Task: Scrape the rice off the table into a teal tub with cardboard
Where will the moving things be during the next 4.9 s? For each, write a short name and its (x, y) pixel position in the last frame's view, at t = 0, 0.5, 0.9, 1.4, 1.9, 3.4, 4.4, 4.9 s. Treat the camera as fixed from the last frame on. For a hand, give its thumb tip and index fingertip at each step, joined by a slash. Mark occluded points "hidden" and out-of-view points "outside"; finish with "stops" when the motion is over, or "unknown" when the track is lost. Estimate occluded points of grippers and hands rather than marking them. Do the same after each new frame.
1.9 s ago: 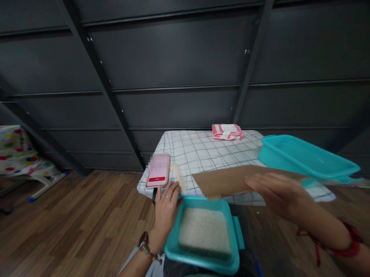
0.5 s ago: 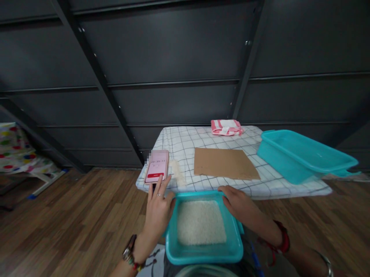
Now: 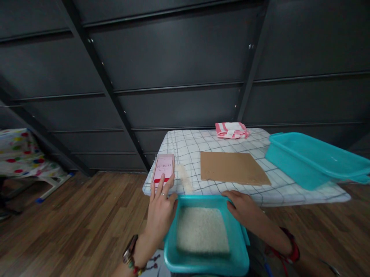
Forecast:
brown cardboard sheet: (232, 168) (232, 168) (232, 168) (232, 168) (232, 168) (218, 145) (201, 153) (212, 169)
right hand: (231, 201)/(220, 197) (230, 204)/(222, 206) (228, 199)/(222, 203) (221, 201)/(216, 208) (218, 196)/(216, 202) (231, 147)/(222, 143) (214, 151)/(202, 152) (232, 168)/(216, 170)

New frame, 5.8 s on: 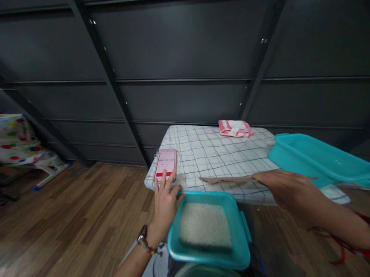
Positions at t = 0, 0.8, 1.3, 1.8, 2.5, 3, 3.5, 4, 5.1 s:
brown cardboard sheet: (251, 179) (260, 204) hidden hidden (207, 153) (215, 155) (215, 164) stops
teal tub containing rice: (208, 229) (208, 228) (208, 229) (208, 229) (207, 228) (207, 229) (208, 229) (209, 229) (200, 226)
left hand: (181, 192)/(180, 191) (182, 191)/(182, 189) (182, 191)/(182, 189) (181, 192)/(181, 189) (179, 192)/(180, 187) (180, 192)/(180, 187) (179, 193)/(180, 187) (182, 198)/(184, 196) (166, 201)/(170, 199)
right hand: (277, 181)/(253, 182) (293, 217)/(267, 211) unknown

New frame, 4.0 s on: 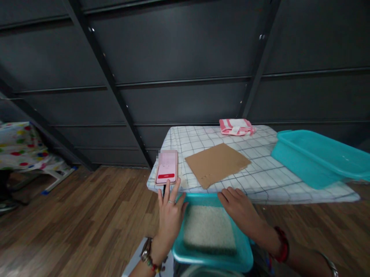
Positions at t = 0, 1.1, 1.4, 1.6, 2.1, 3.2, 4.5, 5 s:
teal tub containing rice: (212, 231) (202, 228) stops
left hand: (184, 200)/(186, 197) (168, 203)/(172, 201) (168, 202)/(171, 197) (170, 188)/(160, 175) (169, 180)/(150, 166) (169, 176)/(150, 162) (174, 193)/(174, 185) (173, 192)/(175, 186)
right hand: (226, 196)/(221, 200) (216, 193)/(213, 197) (217, 194)/(213, 197) (217, 194)/(209, 189) (218, 195)/(203, 185) (218, 196)/(204, 187) (212, 192)/(201, 181) (225, 169)/(214, 168)

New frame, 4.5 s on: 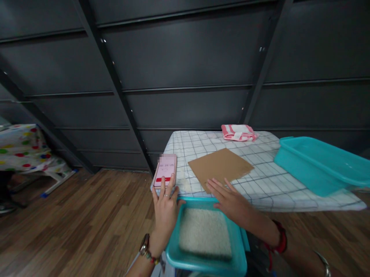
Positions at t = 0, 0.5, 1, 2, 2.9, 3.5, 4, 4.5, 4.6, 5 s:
brown cardboard sheet: (220, 169) (218, 167) (211, 153) (204, 150) (207, 153) (208, 157) (207, 155) (208, 158) (207, 157) (214, 165)
right hand: (217, 197)/(205, 185) (229, 174)/(217, 173) (223, 153)/(215, 151) (209, 151)/(204, 152) (216, 155)/(210, 156) (219, 157)/(210, 159) (215, 157)/(209, 158) (220, 158)/(210, 159) (218, 158)/(209, 159) (229, 165)/(217, 166)

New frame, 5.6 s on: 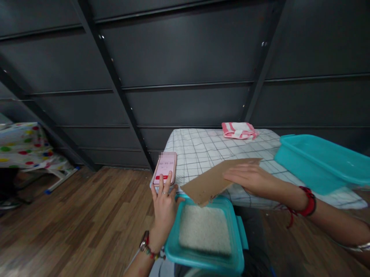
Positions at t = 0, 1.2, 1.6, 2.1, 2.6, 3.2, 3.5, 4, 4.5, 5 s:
brown cardboard sheet: (219, 179) (244, 185) (238, 197) (228, 197) (228, 194) (228, 168) stops
teal tub containing rice: (205, 232) (205, 233) (205, 233) (204, 233) (204, 233) (206, 233) (205, 233) (206, 234) (209, 233) (218, 229)
left hand: (176, 194)/(178, 187) (177, 194)/(179, 188) (176, 194)/(178, 187) (173, 193)/(178, 188) (177, 194)/(178, 188) (179, 195)/(178, 188) (179, 195)/(179, 188) (179, 198)/(186, 195) (182, 201)/(183, 197) (184, 199)/(180, 201)
right hand: (238, 176)/(223, 179) (260, 191)/(243, 192) (257, 199)/(239, 201) (246, 196)/(235, 199) (244, 196)/(232, 199) (234, 183)/(231, 180) (224, 197)/(222, 201) (230, 200)/(225, 206) (233, 200)/(227, 204) (246, 190)/(238, 193)

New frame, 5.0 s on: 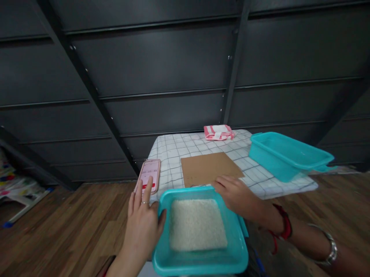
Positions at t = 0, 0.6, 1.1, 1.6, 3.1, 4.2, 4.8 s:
teal tub containing rice: (199, 229) (208, 150) (207, 154) (209, 155) (209, 155) (204, 163) (215, 244)
left hand: (163, 205)/(160, 208) (182, 142)/(181, 140) (181, 134)/(180, 141) (184, 150)/(186, 145) (186, 133)/(188, 136) (177, 157)/(188, 141) (176, 224)/(190, 192)
right hand: (220, 187)/(214, 191) (222, 128)/(220, 130) (215, 134)/(211, 134) (198, 142)/(192, 141) (198, 135)/(198, 138) (213, 148)/(197, 141) (223, 201)/(202, 193)

